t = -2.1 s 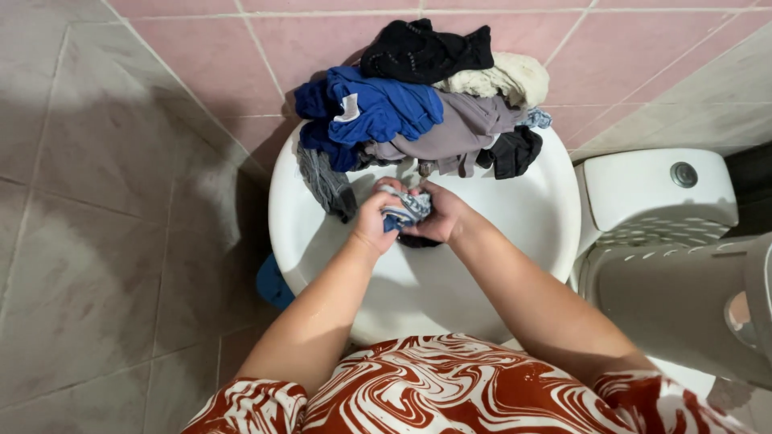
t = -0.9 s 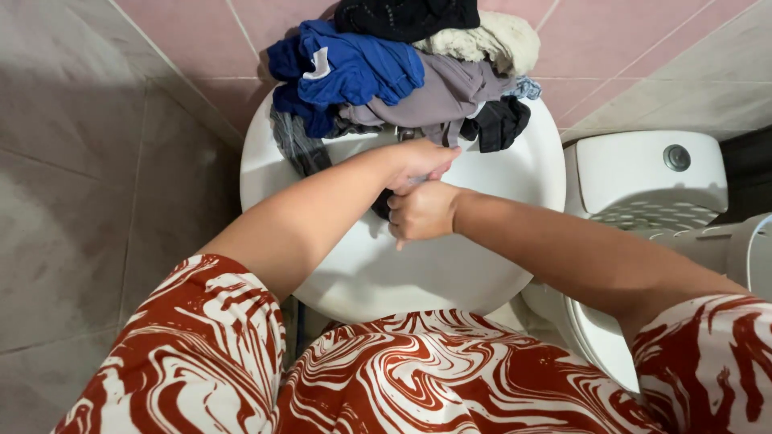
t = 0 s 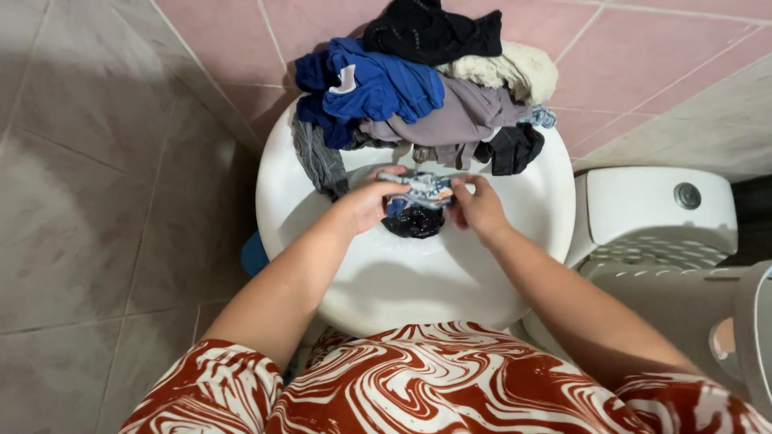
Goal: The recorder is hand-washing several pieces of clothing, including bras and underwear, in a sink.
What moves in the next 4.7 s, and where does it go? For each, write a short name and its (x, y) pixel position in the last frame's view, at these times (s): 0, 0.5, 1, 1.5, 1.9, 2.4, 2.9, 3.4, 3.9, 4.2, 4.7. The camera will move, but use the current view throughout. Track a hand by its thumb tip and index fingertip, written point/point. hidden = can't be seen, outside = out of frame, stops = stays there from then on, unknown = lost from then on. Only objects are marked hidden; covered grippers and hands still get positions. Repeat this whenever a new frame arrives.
blue floral patterned underwear: (421, 190) (415, 183) (404, 197) (416, 193) (437, 193) (440, 201) (408, 212) (393, 211) (400, 214) (404, 206) (398, 207)
left hand: (408, 190)/(409, 172) (409, 193)/(395, 157) (407, 184)/(400, 173) (404, 187)/(414, 176) (424, 203)/(417, 199) (417, 218)/(414, 208) (405, 203)/(404, 198) (380, 174)/(379, 167) (415, 187)/(414, 178) (421, 167)/(420, 171) (407, 168)/(404, 168)
right hand: (453, 183)/(457, 183) (436, 198)/(447, 184) (433, 201)/(431, 184) (447, 181)/(437, 178) (480, 165)/(460, 152) (492, 157)/(490, 157) (437, 181)/(425, 174) (417, 195)/(426, 194) (424, 184)/(421, 191) (432, 179)/(431, 185) (425, 171)/(419, 170)

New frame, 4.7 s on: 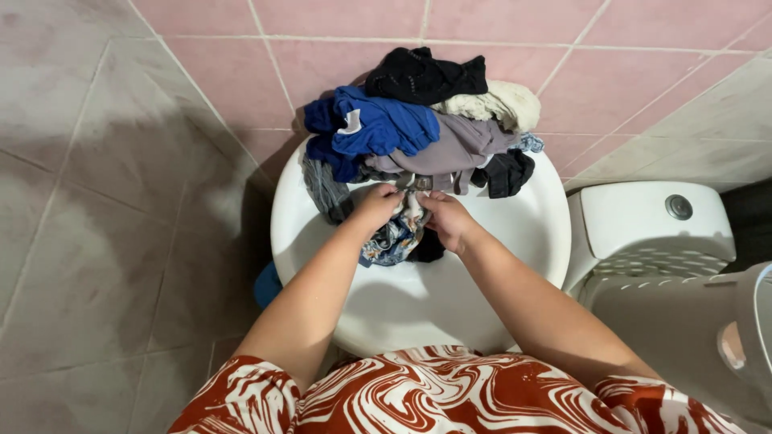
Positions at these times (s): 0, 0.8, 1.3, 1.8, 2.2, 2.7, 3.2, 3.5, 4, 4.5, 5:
blue floral patterned underwear: (396, 231) (396, 243) (463, 209) (412, 242) (414, 244) (419, 234) (419, 242) (420, 240) (471, 216) (436, 228) (448, 223)
left hand: (403, 194)/(400, 194) (412, 209)/(413, 211) (398, 237)/(406, 229) (369, 245)/(368, 231) (386, 241)/(396, 225) (420, 238)/(410, 196) (424, 235)/(410, 202) (438, 224)/(419, 196) (442, 229)/(434, 205) (447, 222)/(455, 185) (434, 187)/(447, 199)
right hand: (419, 195)/(413, 195) (425, 211)/(420, 209) (546, 170)/(539, 170) (436, 221)/(436, 216) (417, 208)/(420, 208) (428, 201)/(428, 200) (427, 201)/(429, 204) (429, 204)/(430, 207) (538, 198)/(506, 218) (446, 207)/(435, 201) (420, 222)/(427, 225)

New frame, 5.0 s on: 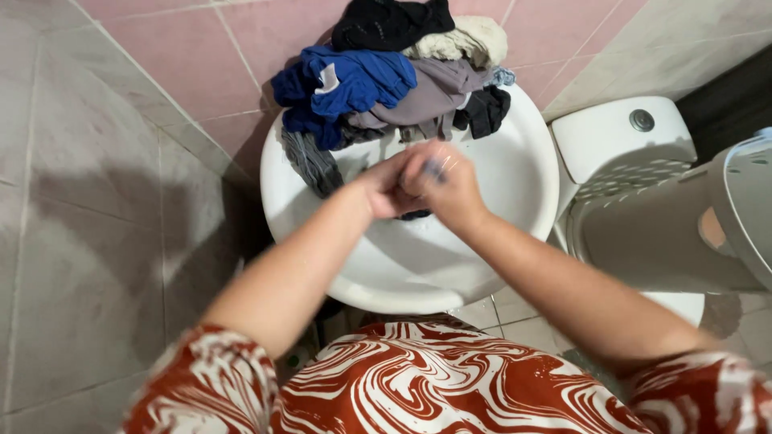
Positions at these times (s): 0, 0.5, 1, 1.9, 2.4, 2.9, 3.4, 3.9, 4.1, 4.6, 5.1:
blue floral patterned underwear: (433, 170) (426, 180) (472, 175) (559, 164) (628, 133) hidden hidden hidden hidden hidden hidden
black underwear: (415, 215) (415, 215) (415, 215) (415, 215) (415, 215) (415, 215) (487, 193) (441, 198) (431, 174) (368, 195) (383, 201)
left hand: (413, 137)/(428, 147) (473, 152)/(457, 170) (476, 145)/(463, 158) (504, 82)/(533, 124) (560, 66)/(595, 87) (490, 108)/(538, 109) (406, 156)/(442, 157) (414, 210)/(434, 181) (397, 205)/(390, 195) (369, 173)/(381, 148) (369, 172)/(368, 172)
right hand: (404, 171)/(413, 173) (415, 255)/(422, 223) (389, 224)/(369, 211) (634, 178)/(586, 162) (726, 161)/(668, 130) (692, 140)/(632, 116) (485, 200)/(480, 188) (453, 161)/(451, 163) (490, 90)/(486, 94) (397, 211)/(390, 194) (395, 170)/(393, 176)

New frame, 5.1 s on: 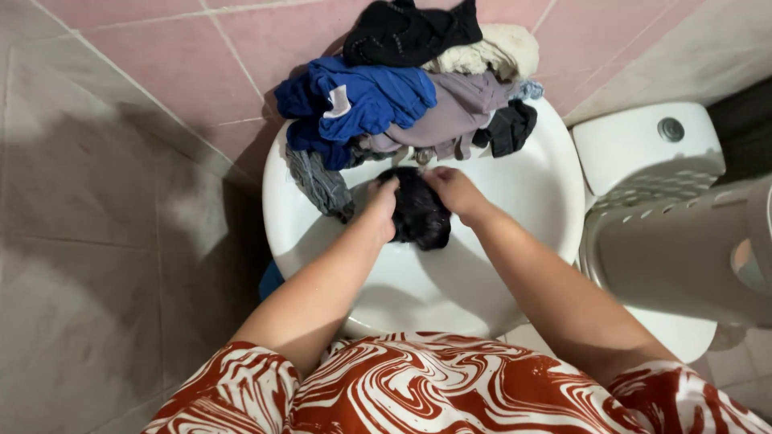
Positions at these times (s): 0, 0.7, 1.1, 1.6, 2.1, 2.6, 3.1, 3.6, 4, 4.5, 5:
black underwear: (417, 210) (421, 204) (414, 201) (419, 200) (395, 213) (409, 196) (408, 201) (415, 245) (420, 222) (425, 196) (415, 183)
left hand: (396, 175)/(394, 175) (414, 183)/(404, 169) (391, 160)/(410, 174) (387, 172)/(410, 181) (403, 184)/(410, 195) (403, 177)/(389, 169) (380, 179)/(385, 180) (437, 181)/(447, 199) (454, 208)/(442, 215) (381, 164)/(384, 156) (419, 148)/(429, 131)
right hand: (424, 174)/(421, 180) (437, 166)/(430, 177) (425, 207)/(427, 189) (445, 189)/(440, 168) (376, 206)/(395, 215) (456, 178)/(435, 202) (420, 169)/(405, 176) (401, 241)/(381, 230) (389, 267)/(404, 257) (449, 175)/(451, 174) (423, 213)/(416, 196)

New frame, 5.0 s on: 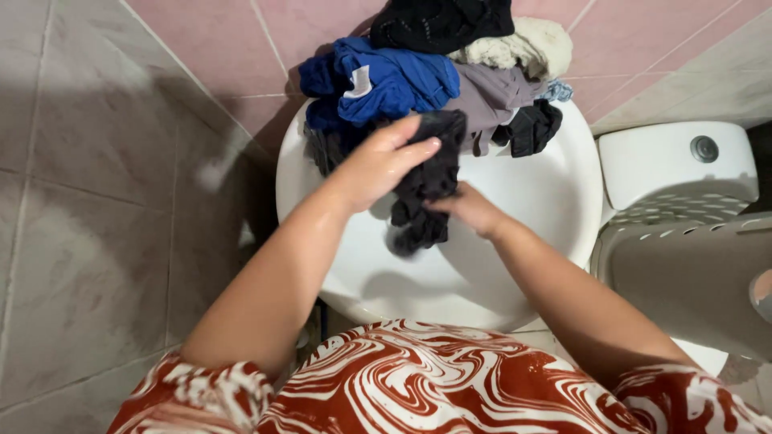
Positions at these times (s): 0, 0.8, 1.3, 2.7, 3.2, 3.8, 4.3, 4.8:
black underwear: (428, 181) (426, 196) (433, 208) (429, 218) (456, 185) (431, 210) stops
left hand: (436, 146)/(448, 129) (411, 192)/(409, 160) (436, 172)/(432, 167) (447, 180)/(439, 190) (505, 157)/(504, 152) (390, 184)/(378, 189) (423, 155)/(433, 167) (404, 195)/(396, 194)
right hand: (432, 212)/(427, 194) (453, 171)/(440, 173) (460, 184)/(453, 189) (461, 204)/(455, 192) (453, 186)/(446, 166) (466, 193)/(465, 178) (434, 195)/(427, 179) (439, 175)/(428, 170)

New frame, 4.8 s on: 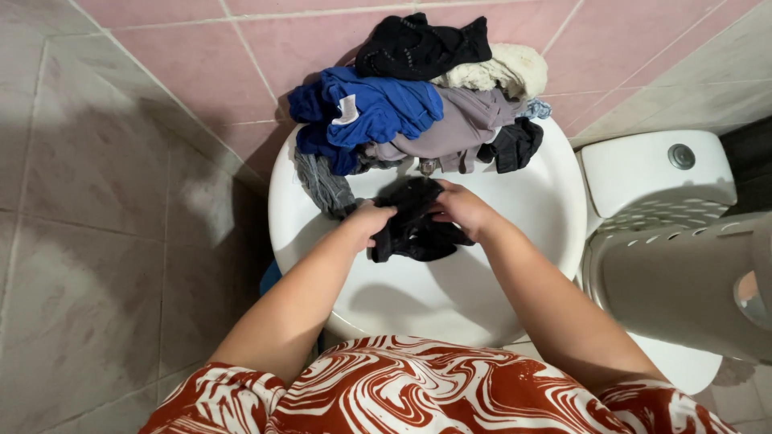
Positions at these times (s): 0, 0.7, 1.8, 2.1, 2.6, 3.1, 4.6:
black underwear: (416, 222) (421, 222) (408, 199) (421, 206) (434, 183) (433, 187) (447, 194)
left hand: (396, 208)/(388, 207) (394, 213)/(391, 171) (423, 203)/(429, 171) (437, 229)/(406, 177) (460, 210)/(443, 157) (461, 195)/(452, 188) (476, 179)/(462, 205)
right hand: (429, 188)/(417, 183) (431, 194)/(424, 188) (434, 171)/(415, 174) (407, 188)/(404, 191) (422, 131)/(422, 125) (412, 123)/(425, 159) (420, 257)/(388, 256)

